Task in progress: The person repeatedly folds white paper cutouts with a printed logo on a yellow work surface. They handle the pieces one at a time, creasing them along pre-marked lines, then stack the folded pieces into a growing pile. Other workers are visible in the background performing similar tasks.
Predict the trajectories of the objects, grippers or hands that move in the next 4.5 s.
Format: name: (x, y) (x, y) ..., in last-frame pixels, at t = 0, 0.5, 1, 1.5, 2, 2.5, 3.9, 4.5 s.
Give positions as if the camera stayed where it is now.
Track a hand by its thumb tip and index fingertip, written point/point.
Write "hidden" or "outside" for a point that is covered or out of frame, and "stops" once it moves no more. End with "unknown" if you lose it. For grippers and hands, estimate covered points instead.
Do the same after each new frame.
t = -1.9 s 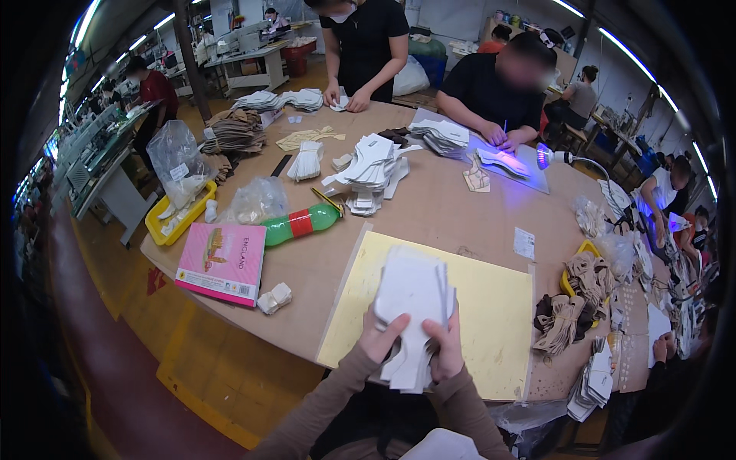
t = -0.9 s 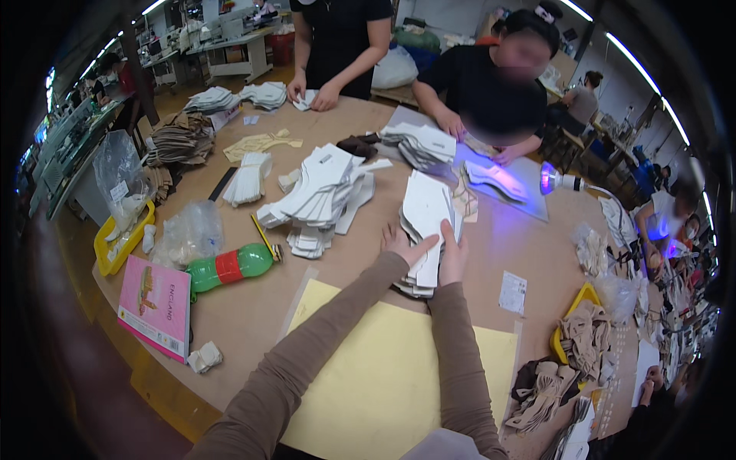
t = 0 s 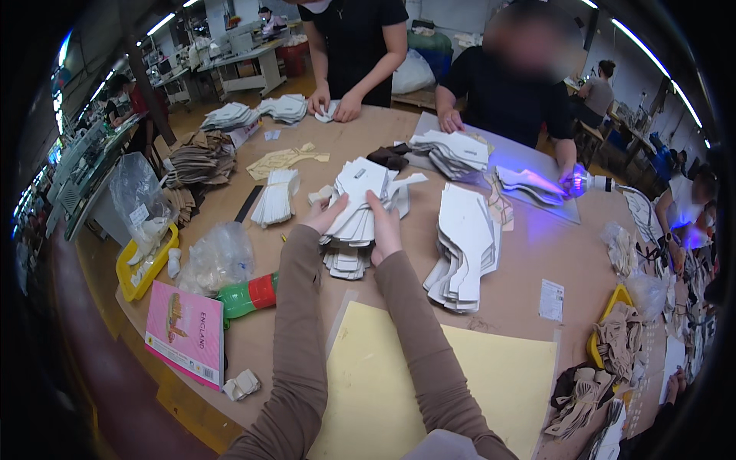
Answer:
uneven stack of white logo cutouts: (358, 200) (351, 176) (376, 194) (357, 194) (349, 197) stops
thick bundle of grey-white logo cutouts: (609, 431) (609, 431) (609, 431) (609, 431) (609, 431) (609, 431) (595, 422) (602, 443)
left hand: (339, 192)/(331, 201) (334, 186)/(323, 175) (366, 199)/(350, 196) (345, 200)/(329, 191) (315, 182)/(300, 168) (125, 249)/(127, 212) unknown
right hand: (367, 194)/(378, 196) (354, 187)/(383, 176) (381, 197)/(407, 193) (364, 198)/(380, 196) (359, 180)/(401, 153) (326, 305)/(320, 291) (605, 448)/(597, 436) outside/(584, 453)

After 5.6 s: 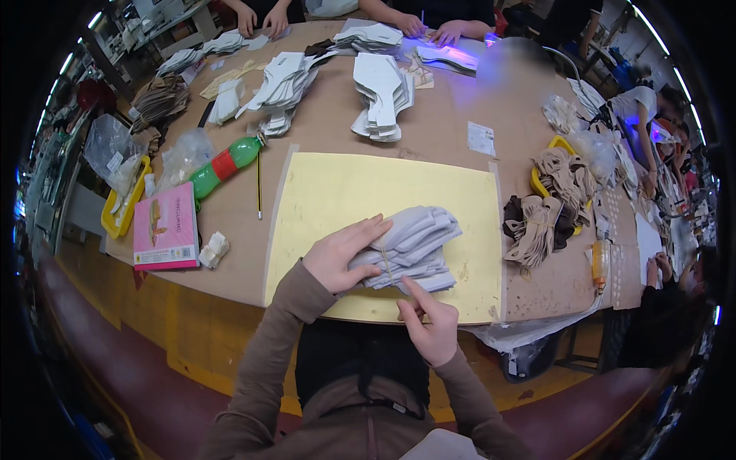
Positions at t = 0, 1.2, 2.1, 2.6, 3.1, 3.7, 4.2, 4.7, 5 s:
thick bundle of grey-white logo cutouts: (403, 248) (409, 259) (420, 255) (415, 201) (414, 223) (426, 249) (428, 260) (411, 205) (405, 203)
thin rubber band: (385, 262) (406, 290) hidden hidden (437, 180) (504, 232) hidden hidden hidden
left hand: (376, 271)/(387, 219) (406, 303)/(406, 263) (395, 278)/(407, 224) (399, 228)/(387, 186) (396, 257)/(391, 190) (404, 271)/(412, 218) (405, 279)/(411, 235) (400, 229)/(387, 181) (392, 226)/(383, 183)
right hand: (400, 305)/(401, 287) (411, 294)/(412, 293) (499, 229)/(455, 231) (535, 266)/(521, 263) (456, 216)/(445, 180) (552, 235)/(532, 232) (547, 209)/(543, 198) (592, 283)/(600, 278) (568, 266)/(564, 254)

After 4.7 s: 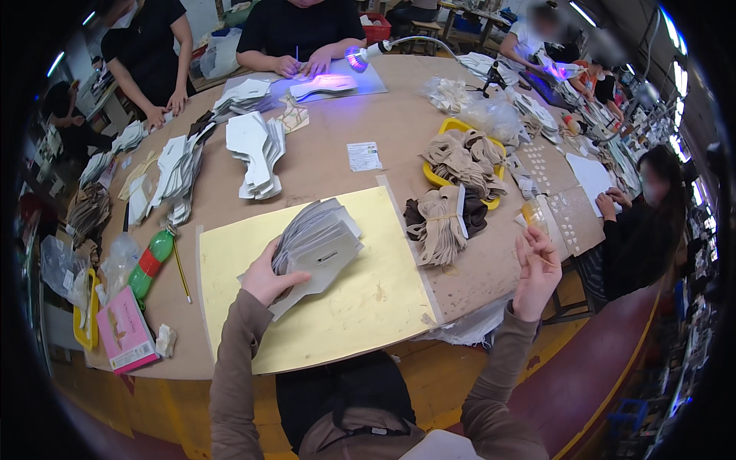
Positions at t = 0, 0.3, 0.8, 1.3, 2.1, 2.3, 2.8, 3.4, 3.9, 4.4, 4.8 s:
thick bundle of grey-white logo cutouts: (313, 251) (308, 251) (311, 250) (317, 247) (319, 256) (317, 255) (311, 256) (305, 253) (301, 252) (294, 253) (294, 253)
thin stack of white logo cutouts: hidden hidden hidden hidden hidden hidden hidden (340, 294) (346, 303) (324, 317) (315, 320)
left hand: (307, 278)/(286, 236) (299, 278)/(284, 238) (303, 280)/(280, 237) (317, 272)/(287, 230) (306, 275)/(287, 235) (299, 265)/(284, 233) (318, 320)/(305, 279) (328, 309)/(302, 267) (327, 319)/(320, 283) (311, 336)/(297, 308) (317, 333)/(303, 305)
right hand: (528, 253)/(534, 246) (498, 246)/(491, 235) (492, 278)/(489, 273) (398, 314)/(393, 303) (353, 278)/(364, 227) (357, 289)/(366, 253) (365, 289)/(368, 260) (363, 299)/(369, 249) (357, 300)/(358, 283) (366, 310)/(375, 255) (369, 314)/(373, 275)

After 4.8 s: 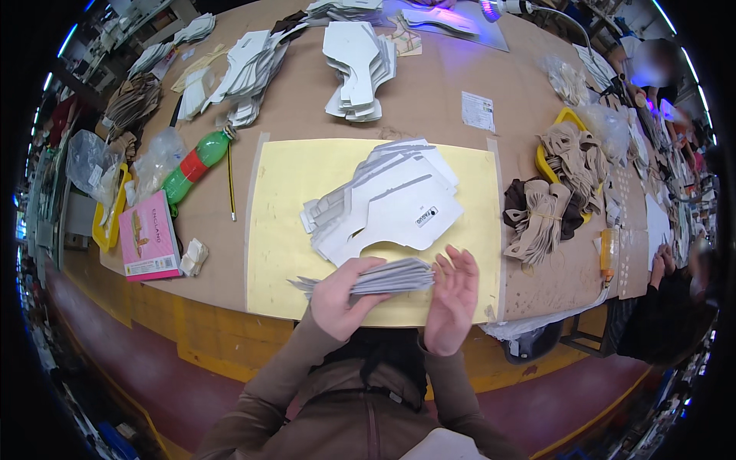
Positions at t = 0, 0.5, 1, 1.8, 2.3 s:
thin stack of white logo cutouts: (379, 278) (242, 236) stops
left hand: (380, 296)/(375, 261) (226, 226)/(220, 203) (369, 207)/(341, 164) (402, 266)/(400, 223) (396, 242)/(381, 201)
right hand: (442, 291)/(458, 248) (423, 266)/(432, 238) (407, 276)/(416, 243) (440, 262)/(434, 230) (432, 265)/(431, 232)

